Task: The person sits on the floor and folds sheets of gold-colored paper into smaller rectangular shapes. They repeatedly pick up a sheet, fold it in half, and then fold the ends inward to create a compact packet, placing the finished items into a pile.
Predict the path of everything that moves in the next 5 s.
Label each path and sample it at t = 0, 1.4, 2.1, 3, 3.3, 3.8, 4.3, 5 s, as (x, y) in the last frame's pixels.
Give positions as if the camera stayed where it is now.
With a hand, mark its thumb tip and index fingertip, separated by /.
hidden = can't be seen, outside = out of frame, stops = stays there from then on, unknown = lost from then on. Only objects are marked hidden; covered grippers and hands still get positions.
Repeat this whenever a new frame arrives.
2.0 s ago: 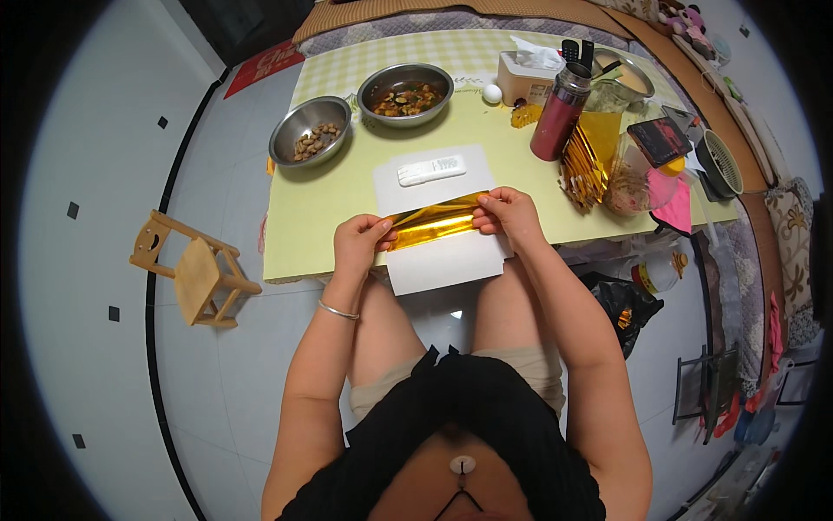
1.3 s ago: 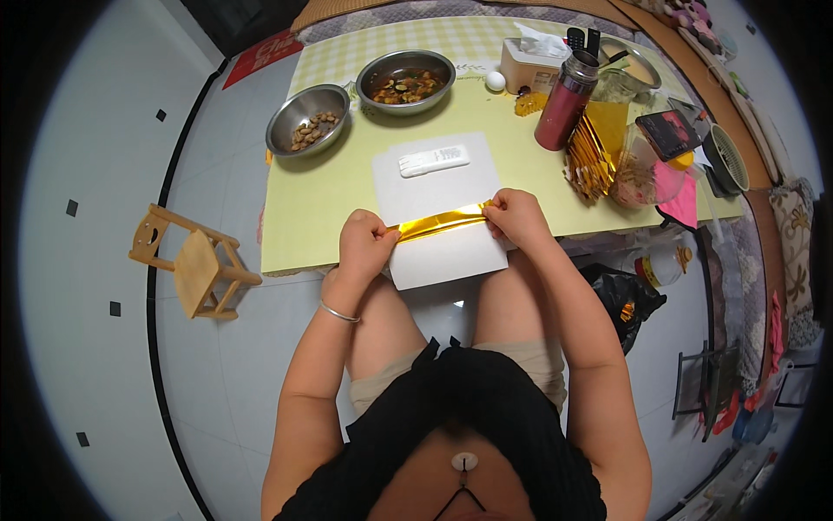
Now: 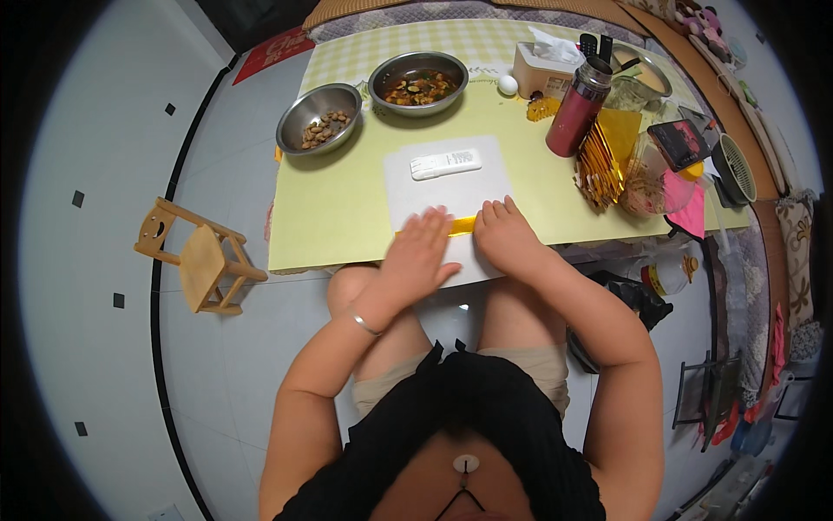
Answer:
gold foil paper sheet with white back: (456, 227) (445, 235) (451, 224) (442, 214) (443, 216) (438, 212) (444, 204) (440, 203)
left hand: (454, 265)/(444, 218) (407, 205)/(429, 196) (427, 250)/(422, 246) (421, 216)/(410, 207) (412, 214)/(415, 196) (405, 206)/(401, 205) (446, 228)/(442, 193) (465, 260)/(451, 204)
right hand: (489, 233)/(486, 211) (499, 256)/(491, 246) (482, 234)/(487, 231) (481, 230)/(485, 226) (477, 229)/(483, 225) (465, 198)/(476, 196) (461, 190)/(470, 186) (476, 183)/(484, 178)

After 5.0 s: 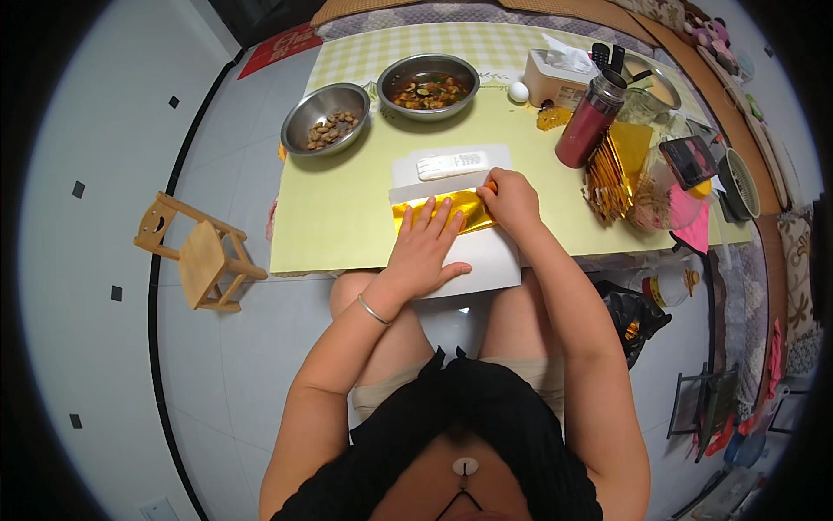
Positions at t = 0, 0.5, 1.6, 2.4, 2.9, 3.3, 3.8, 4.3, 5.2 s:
gold foil paper sheet with white back: (445, 210) (447, 212) (442, 214) (441, 215) (443, 236) (441, 236) (440, 231) (441, 231) (448, 235)
left hand: (468, 269)/(456, 212) (455, 284)/(445, 222) (466, 246)/(457, 239) (455, 226)/(445, 231) (415, 274)/(423, 252) (412, 263)/(417, 252) (415, 230)/(408, 226) (415, 228)/(405, 227) (428, 220)/(419, 205)
right hand: (481, 191)/(490, 186) (463, 250)/(478, 197) (479, 232)/(489, 229) (454, 268)/(459, 214) (484, 278)/(467, 256) (452, 271)/(456, 252) (445, 252)/(454, 250) (446, 249)/(444, 225) (476, 223)/(464, 182)

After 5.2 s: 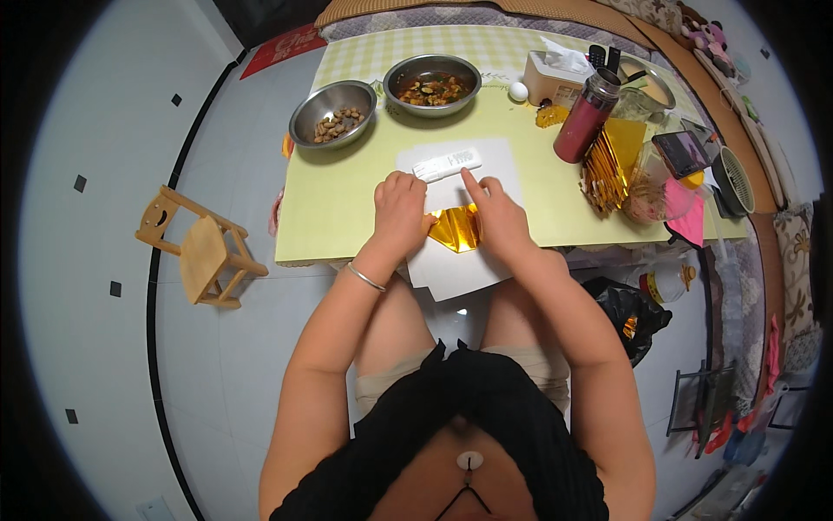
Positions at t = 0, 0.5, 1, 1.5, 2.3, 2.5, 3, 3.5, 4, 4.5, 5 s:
gold foil paper sheet with white back: (453, 225) (463, 228) (459, 225) (457, 233) (450, 200) (451, 203) (512, 217) (623, 164) (628, 153) stops
gold foil paper sheet with white back: hidden hidden hidden hidden hidden hidden hidden (490, 216) (490, 216) (490, 216) (468, 227)
left hand: (434, 211)/(426, 195) (441, 235)/(450, 211) (450, 298)/(463, 241) (425, 244)/(426, 225) (402, 217)/(402, 208) (401, 221)/(401, 209) (458, 238)/(452, 237) (594, 187)/(588, 188) (621, 160)/(616, 173) (406, 230)/(406, 222) (414, 257)/(436, 245)
right hand: (480, 214)/(469, 174) (474, 226)/(466, 201) (471, 242)/(472, 197) (487, 243)/(482, 212) (499, 211)/(496, 208) (499, 214)/(495, 207) (555, 222)/(549, 224) (643, 248)/(636, 237) (602, 247)/(594, 237) (504, 280)/(493, 254) (524, 261)/(502, 235)

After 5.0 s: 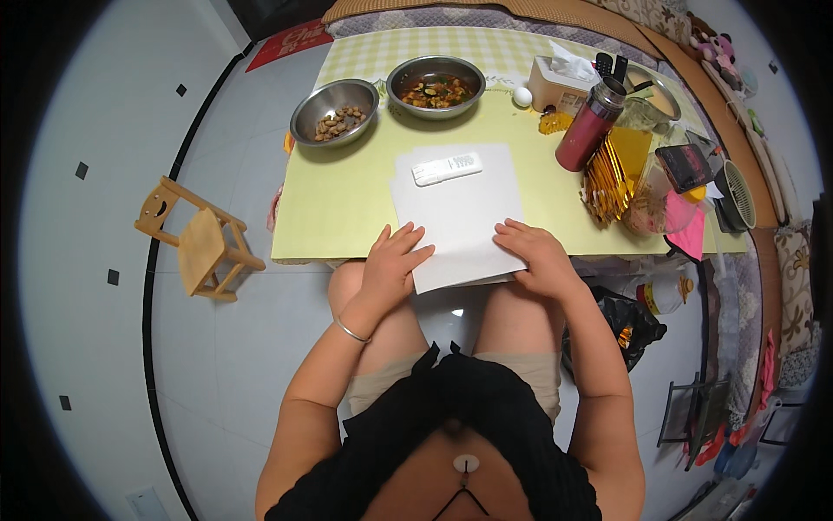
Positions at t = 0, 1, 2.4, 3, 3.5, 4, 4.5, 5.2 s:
gold foil paper sheet with white back: (462, 234) (453, 211) (456, 214) (460, 225) (469, 228) (471, 225) (465, 229) (479, 202)
left hand: (409, 261)/(431, 249) (408, 229)/(400, 239) (414, 217)/(407, 202) (412, 226)/(404, 234) (422, 237)/(406, 243) (437, 240)/(459, 222) (413, 264)/(423, 238) (448, 187)/(444, 189)
right hand: (519, 268)/(498, 241) (500, 211)/(511, 217) (497, 207)/(505, 187) (506, 207)/(507, 219) (508, 217)/(515, 228) (503, 212)/(510, 194) (498, 240)/(495, 215) (500, 202)/(506, 160)

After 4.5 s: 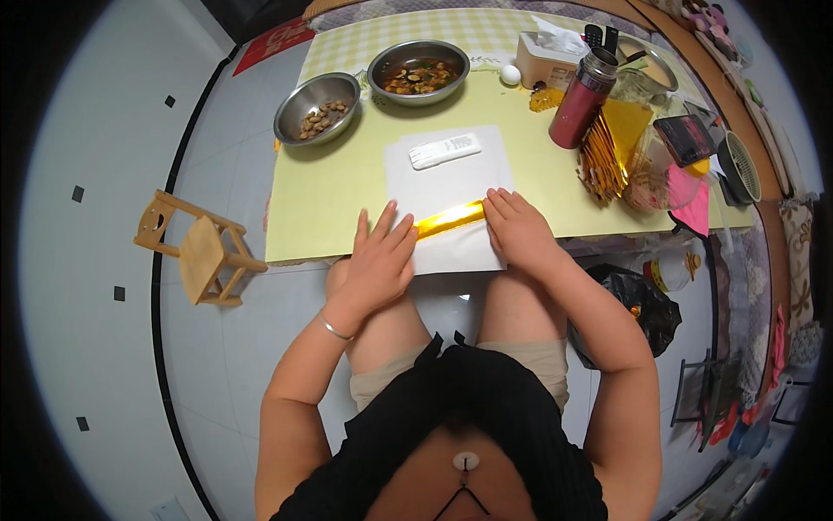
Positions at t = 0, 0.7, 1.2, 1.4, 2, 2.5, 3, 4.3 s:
gold foil paper sheet with white back: (449, 219) (454, 187) (474, 198) (458, 229) (445, 213) (447, 214) (446, 212) (439, 201)
left hand: (405, 257)/(413, 229) (435, 174)/(432, 177) (420, 194)/(444, 189) (417, 206)/(446, 211) (433, 263)/(425, 245) (416, 227)/(413, 219) (429, 222)/(416, 191) (416, 236)/(405, 184)
right hand: (493, 225)/(488, 199) (490, 186)/(493, 141) (497, 208)/(542, 141) (513, 228)/(496, 188) (474, 257)/(476, 251) (480, 211)/(488, 210) (473, 190)/(488, 192) (483, 239)/(478, 213)

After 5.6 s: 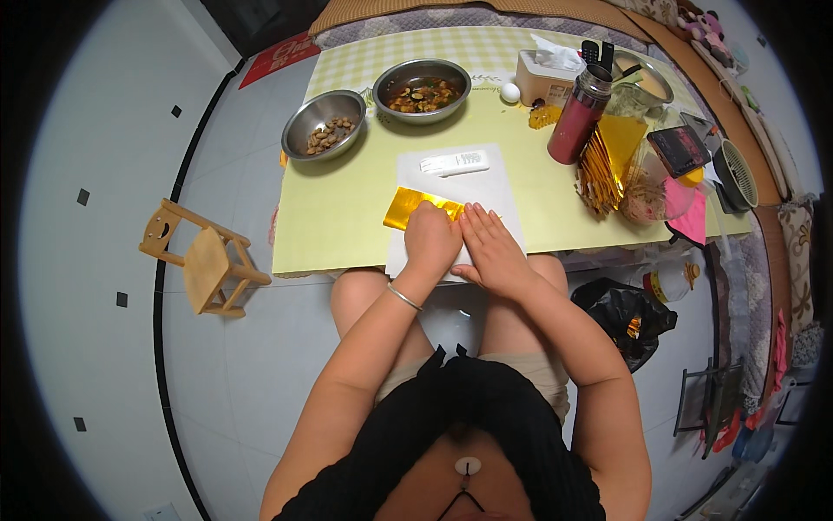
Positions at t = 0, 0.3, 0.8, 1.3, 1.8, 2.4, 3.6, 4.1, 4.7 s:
gold foil paper sheet with white back: (436, 214) (439, 215) (434, 230) (438, 231) (442, 228) (442, 228) (455, 234) (453, 232) (446, 225)
left hand: (455, 219)/(444, 230) (432, 235)/(426, 225) (408, 265)/(413, 241) (414, 247)/(419, 238) (417, 227)/(415, 206) (420, 228)/(417, 204) (428, 239)/(435, 226) (451, 304)/(461, 253) (408, 235)/(410, 223)
right hand: (455, 270)/(465, 215) (454, 281)/(445, 230) (479, 281)/(454, 250) (447, 258)/(455, 246) (448, 249)/(454, 243) (444, 245)/(438, 223) (468, 229)/(451, 207) (468, 249)/(470, 200) (485, 226)/(480, 211)

